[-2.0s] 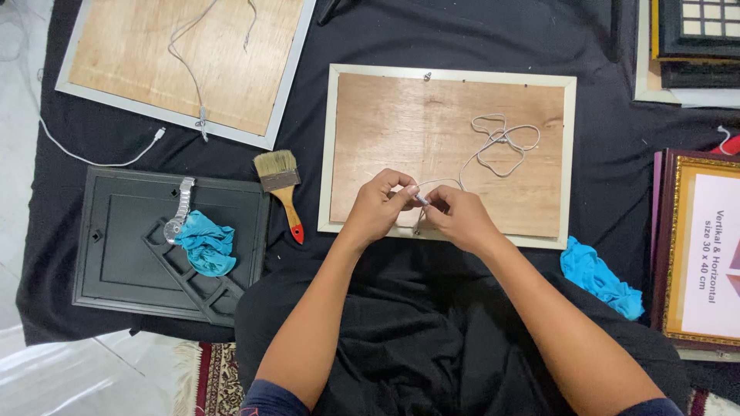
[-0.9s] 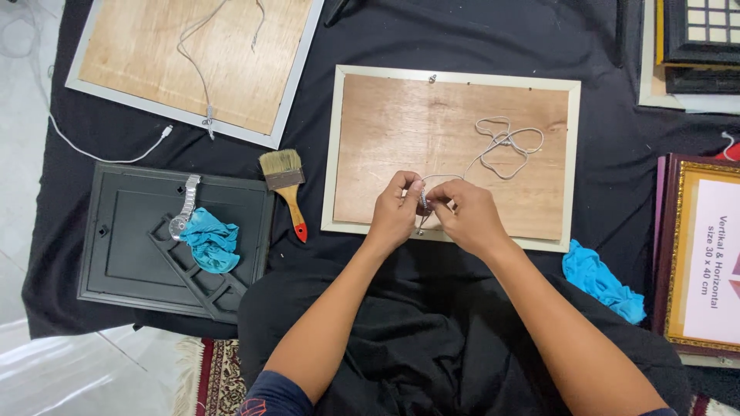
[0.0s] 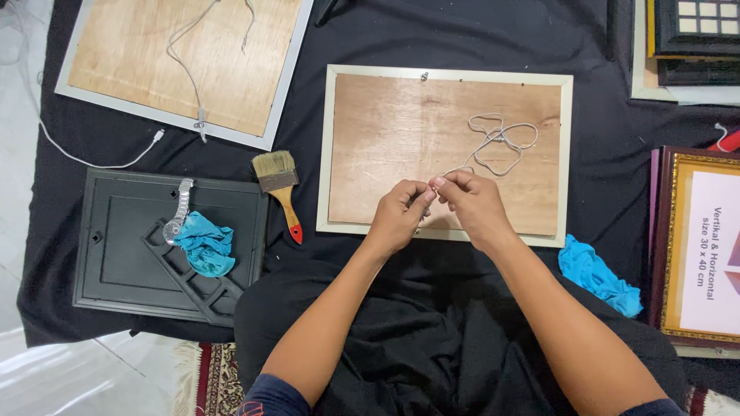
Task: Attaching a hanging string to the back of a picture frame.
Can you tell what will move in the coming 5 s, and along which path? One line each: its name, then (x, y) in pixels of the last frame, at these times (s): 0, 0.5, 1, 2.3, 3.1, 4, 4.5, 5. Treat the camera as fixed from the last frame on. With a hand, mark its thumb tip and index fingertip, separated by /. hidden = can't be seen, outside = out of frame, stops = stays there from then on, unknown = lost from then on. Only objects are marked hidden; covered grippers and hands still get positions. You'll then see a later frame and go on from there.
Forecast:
light grey hanging string: (480, 149) (483, 144) (514, 138) (534, 141) (521, 141) (518, 145) (519, 145) (528, 146)
left hand: (432, 192)/(433, 196) (428, 214)/(426, 213) (420, 221)/(407, 204) (408, 220)/(407, 205) (405, 216)/(410, 212) (405, 223)/(404, 223) (431, 224)/(428, 214) (422, 216)/(417, 215)
right hand: (437, 180)/(437, 187) (486, 144)/(481, 150) (563, 115)/(552, 124) (459, 214)/(452, 191) (430, 216)/(428, 212) (439, 217)/(438, 214) (442, 207)/(448, 212) (431, 197)/(439, 207)

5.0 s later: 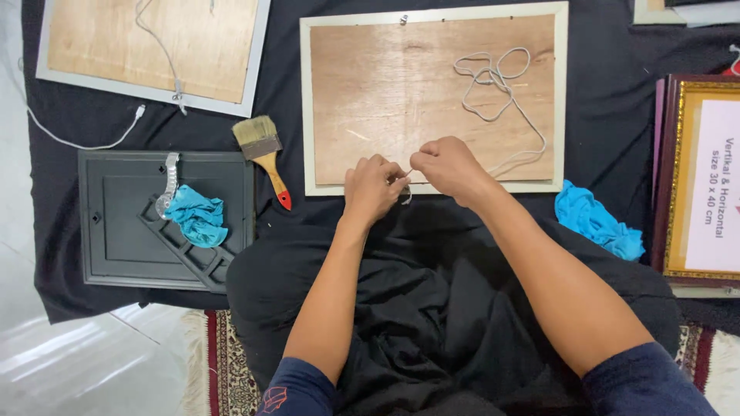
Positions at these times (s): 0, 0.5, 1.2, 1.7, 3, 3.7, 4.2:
light grey hanging string: (512, 98) (513, 98) (518, 109) (494, 158) (386, 135) (455, 161) (454, 160)
left hand: (406, 183)/(401, 183) (405, 170)/(399, 154) (422, 194)/(421, 206) (419, 255)/(414, 260) (314, 92)/(320, 87) (406, 117)/(400, 92) (419, 107)/(409, 72)
right hand: (412, 162)/(421, 172) (425, 155)/(434, 171) (462, 172)/(464, 160) (476, 205)/(467, 192) (530, 91)/(525, 98) (473, 103)/(474, 107) (464, 127)/(465, 118)

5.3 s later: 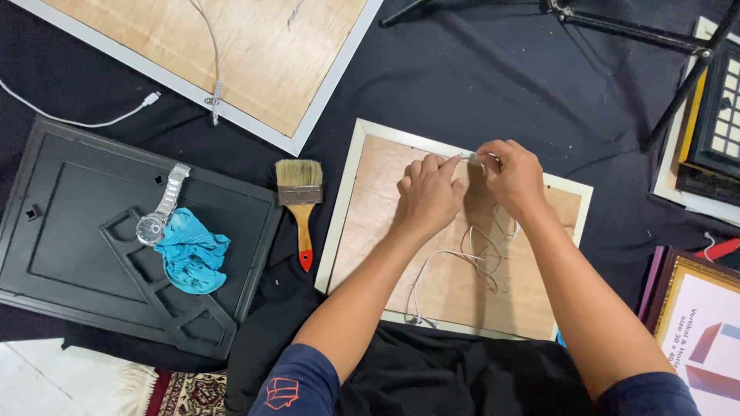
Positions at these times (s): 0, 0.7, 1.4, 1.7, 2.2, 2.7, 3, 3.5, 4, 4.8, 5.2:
light grey hanging string: (476, 257) (476, 254) (470, 259) (458, 246) (462, 253) (470, 363) (514, 383) (448, 268) (442, 256) (458, 233) (460, 246)
left hand: (460, 185)/(457, 161) (454, 174)/(455, 154) (432, 157)/(432, 147) (460, 188)/(438, 198) (461, 285)/(465, 279) (449, 358)/(453, 317) (441, 288)/(424, 261) (451, 208)/(449, 212) (458, 212)/(451, 211) (449, 216)/(448, 217) (455, 236)/(458, 237)
right hand: (485, 159)/(480, 156) (474, 159)/(468, 152) (461, 188)/(455, 183) (431, 358)/(428, 362) (519, 278)/(499, 270) (566, 296)/(557, 286) (570, 312)/(557, 312) (460, 323)/(451, 324) (444, 294)/(433, 296) (474, 262)/(488, 241) (478, 284)/(470, 289)

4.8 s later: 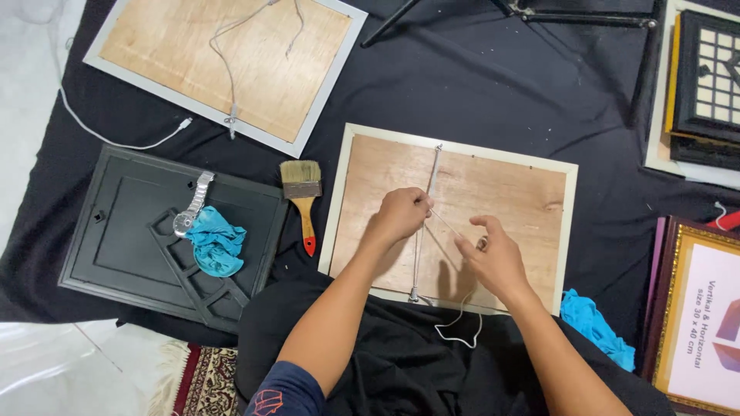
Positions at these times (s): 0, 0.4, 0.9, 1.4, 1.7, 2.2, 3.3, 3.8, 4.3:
light grey hanging string: (439, 220) (441, 230) (461, 230) (430, 204) (412, 193) (439, 195) (449, 215) (472, 240) (502, 310)
left hand: (427, 205)/(429, 208) (433, 219)/(439, 223) (436, 223)/(436, 220) (441, 222)/(439, 221) (442, 227)/(439, 223) (440, 224)/(437, 224) (443, 222)/(439, 225) (440, 214)/(440, 217) (431, 215)/(433, 212)
right hand: (456, 243)/(471, 226) (461, 262)/(458, 270) (520, 249)/(516, 244) (388, 156)/(381, 163) (418, 161)/(412, 141) (458, 189)/(438, 192) (482, 256)/(479, 260) (538, 321)/(538, 329) outside

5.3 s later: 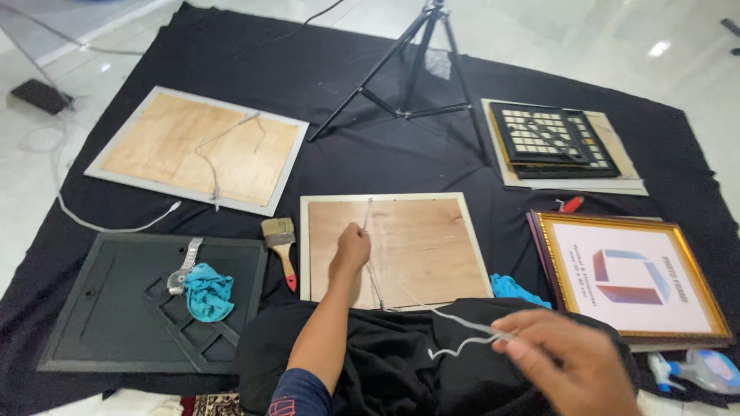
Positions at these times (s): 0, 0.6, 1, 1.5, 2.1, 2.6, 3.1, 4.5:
light grey hanging string: (434, 310) (412, 251) (407, 253) (376, 244) (376, 232) (384, 225) (388, 231) (370, 231)
left hand: (362, 232)/(365, 238) (372, 247)/(373, 250) (369, 250)/(367, 252) (370, 247)/(367, 248) (369, 239)/(369, 240) (366, 237)/(367, 237) (364, 241)/(365, 245) (361, 244)/(360, 244)
right hand: (518, 350)/(505, 357) (464, 229)/(468, 211) (436, 249)/(428, 238) (385, 245)/(383, 251) (372, 230)/(366, 228) (401, 231)/(397, 231) (440, 232)/(440, 231) (406, 216)/(399, 219)

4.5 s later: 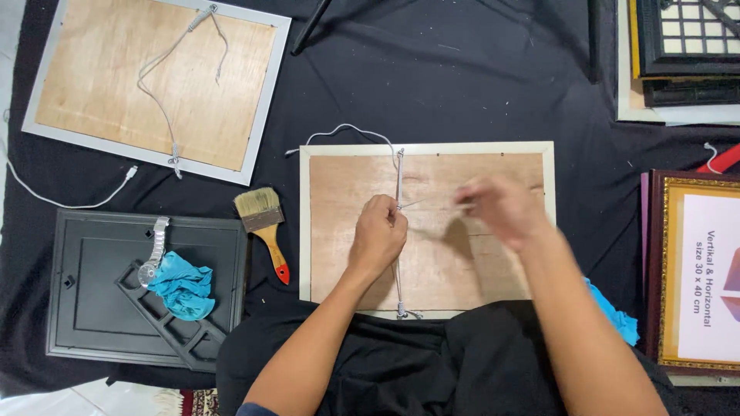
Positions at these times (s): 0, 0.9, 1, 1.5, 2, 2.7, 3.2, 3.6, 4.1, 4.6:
light grey hanging string: (414, 202) (428, 207) (409, 184) (395, 199) (402, 205) (406, 204) (407, 204) (409, 205) (407, 206) (438, 193)
left hand: (400, 218)/(397, 218) (405, 220)/(403, 221) (405, 216)/(404, 215) (404, 218)/(403, 222) (409, 218)/(408, 222) (410, 215)/(410, 216) (411, 213)/(412, 216) (411, 215)/(408, 220) (404, 214)/(403, 213) (397, 211)/(396, 208)
right hand: (479, 184)/(465, 188) (498, 177)/(490, 138) (463, 192)/(472, 123) (420, 220)/(406, 205) (430, 213)/(413, 193) (405, 219)/(415, 206) (410, 218)/(411, 203) (417, 207)/(419, 205) (431, 202)/(428, 208) (662, 144)/(656, 146)

